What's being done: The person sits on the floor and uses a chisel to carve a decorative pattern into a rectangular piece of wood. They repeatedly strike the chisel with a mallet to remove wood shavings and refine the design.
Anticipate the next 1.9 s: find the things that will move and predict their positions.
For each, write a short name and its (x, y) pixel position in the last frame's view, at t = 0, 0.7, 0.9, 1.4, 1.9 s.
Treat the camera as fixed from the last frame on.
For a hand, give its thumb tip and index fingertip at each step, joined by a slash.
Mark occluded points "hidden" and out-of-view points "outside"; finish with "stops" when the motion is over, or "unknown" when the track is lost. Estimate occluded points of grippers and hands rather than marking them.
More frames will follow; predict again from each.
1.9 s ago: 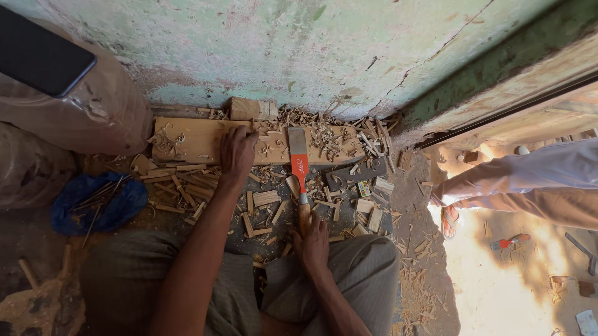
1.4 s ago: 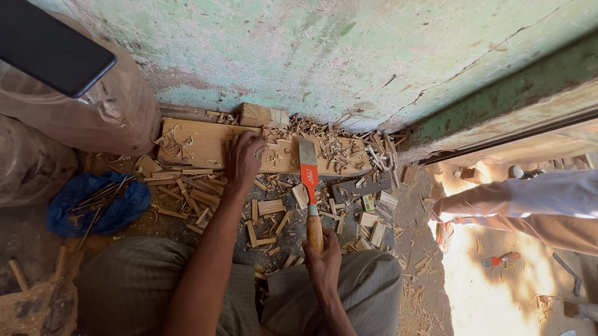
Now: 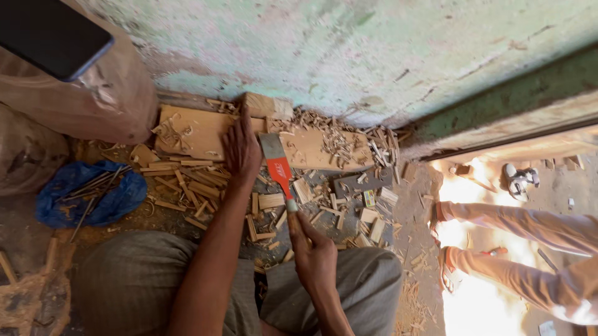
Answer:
wide chisel with orange blade and wooden handle: (285, 188) (280, 152) (286, 163) (290, 134) (334, 149)
left hand: (251, 136)/(241, 109) (250, 108)/(241, 79) (250, 110)/(243, 82) (256, 109)/(252, 73) (288, 101)/(297, 88)
right hand: (294, 234)/(300, 215) (288, 188)/(293, 182) (290, 184)/(297, 174) (298, 168)/(302, 159) (329, 184)/(337, 168)

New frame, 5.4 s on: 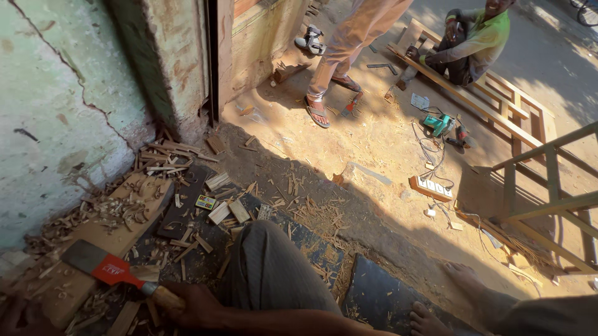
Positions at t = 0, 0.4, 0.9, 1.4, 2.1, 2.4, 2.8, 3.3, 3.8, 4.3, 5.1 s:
wide chisel with orange blade and wooden handle: (131, 279) (149, 276) (111, 319) (113, 313) (100, 330) (152, 273) (163, 273) (123, 306) (119, 322) outside (126, 305)
thin whittled wooden peg: hidden (42, 286) hidden hidden hidden (54, 292) (54, 289) (60, 293) stops
left hand: (28, 295)/(22, 289) (64, 288)/(18, 294) (49, 307)/outside (61, 308)/outside (51, 320)/outside (79, 294)/(16, 309) (81, 304)/(71, 291) (75, 300)/(13, 314) (54, 321)/outside (52, 323)/outside (76, 305)/(17, 323)
right hand: (164, 310)/(157, 284) (191, 306)/(182, 277) (153, 334)/(147, 311) (169, 330)/(161, 310) outside/(145, 324) (193, 302)/(186, 280) (198, 301)/(193, 280) (174, 334)/(164, 309) outside/(164, 321) outside/(152, 331) (176, 323)/(168, 303)

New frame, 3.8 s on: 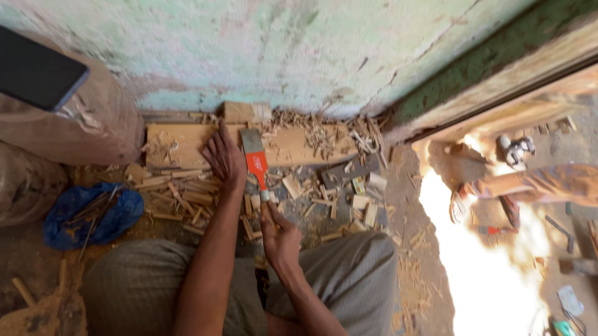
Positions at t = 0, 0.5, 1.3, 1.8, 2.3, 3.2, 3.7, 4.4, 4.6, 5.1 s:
wide chisel with orange blade and wooden handle: (262, 178) (263, 191) (271, 174) (288, 185) (283, 187) (273, 184) (267, 180) (286, 187) (285, 189) (262, 175)
left hand: (229, 143)/(218, 120) (228, 142)/(215, 121) (244, 147)/(224, 126) (246, 146)/(249, 133) (243, 149)/(239, 131) (242, 145)/(225, 120) (233, 142)/(222, 120) (249, 147)/(228, 121) (246, 150)/(219, 120) (228, 149)/(215, 120)
right hand: (268, 222)/(275, 206) (267, 217)/(272, 202) (280, 215)/(283, 199) (288, 226)/(295, 210) (283, 228)/(291, 212) (276, 213)/(282, 197) (273, 211)/(277, 200) (291, 224)/(293, 208) (290, 225)/(295, 206) (271, 210)/(273, 196)

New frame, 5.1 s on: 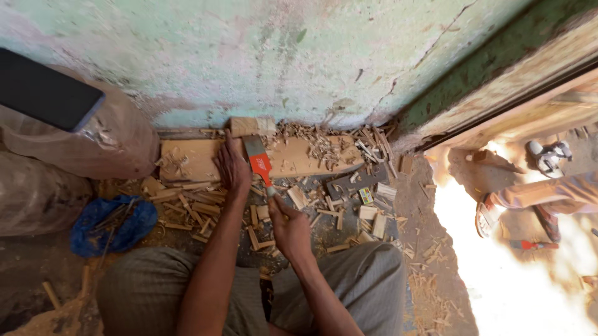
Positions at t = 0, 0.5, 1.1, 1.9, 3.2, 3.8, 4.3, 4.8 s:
wide chisel with orange blade and wooden handle: (266, 178) (297, 188) (296, 188) (292, 187) (290, 192) stops
small wooden stick: hidden hidden hidden hidden hidden (214, 180) (220, 183) (225, 187)
left hand: (238, 155)/(225, 128) (258, 156)/(253, 133) (262, 137)/(262, 138) (181, 171)/(180, 164) (205, 191)/(209, 194) (219, 165)/(220, 158) (205, 212)/(197, 215) (221, 202)/(222, 209)
right hand: (275, 212)/(278, 199) (300, 228)/(306, 211) (295, 224)/(302, 208) (285, 225)/(301, 209) (280, 232)/(296, 215) stops

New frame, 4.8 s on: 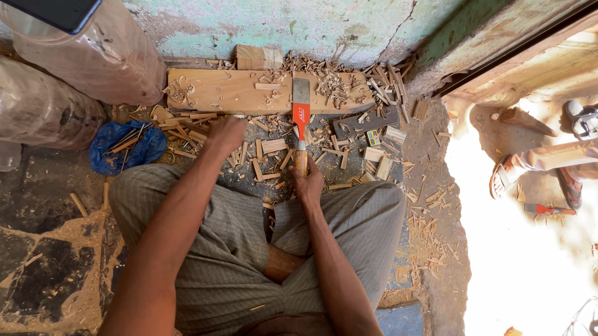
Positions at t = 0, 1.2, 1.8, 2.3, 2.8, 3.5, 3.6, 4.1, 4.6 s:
short flat wooden strip: (267, 86) (267, 86) (267, 86) (270, 87) (267, 88) (263, 89) (265, 85) (257, 98) (260, 92)
small wooden stick: (238, 117) (229, 159) (229, 159) hidden hidden hidden hidden hidden hidden
small wooden stick: hidden hidden (241, 97) (260, 85) (263, 82) hidden hidden hidden hidden
left hand: (235, 133)/(236, 140) (234, 146)/(231, 141) (251, 98)/(254, 93) (260, 86)/(265, 84) (260, 94)/(263, 90) (254, 97)/(257, 102) (254, 94)/(258, 96) (241, 99)/(240, 89) (257, 101)/(258, 95)

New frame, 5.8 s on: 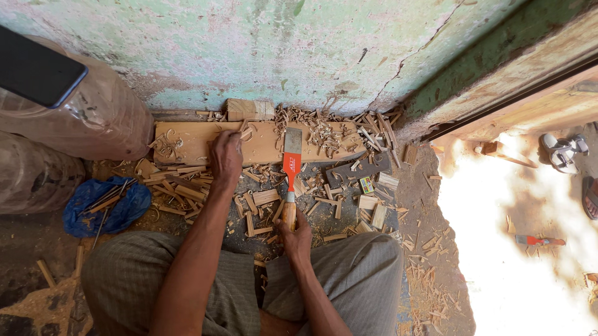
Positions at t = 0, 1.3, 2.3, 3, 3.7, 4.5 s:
wide chisel with orange blade and wooden handle: (292, 179) (291, 179) (295, 179) (299, 178) (272, 183) (270, 182)
small wooden stick: (242, 126) (245, 126) (251, 125) (250, 127) (259, 125) (259, 125)
left hand: (237, 138)/(239, 133) (245, 142)/(249, 135) (248, 140)/(255, 131) (254, 139)/(243, 120) (246, 139)/(231, 113) (243, 134)/(230, 111)
right hand: (279, 221)/(296, 208) (278, 221)/(293, 208) (285, 221)/(299, 206) (291, 224)/(308, 205) (282, 221)/(288, 206) (280, 218)/(285, 204)

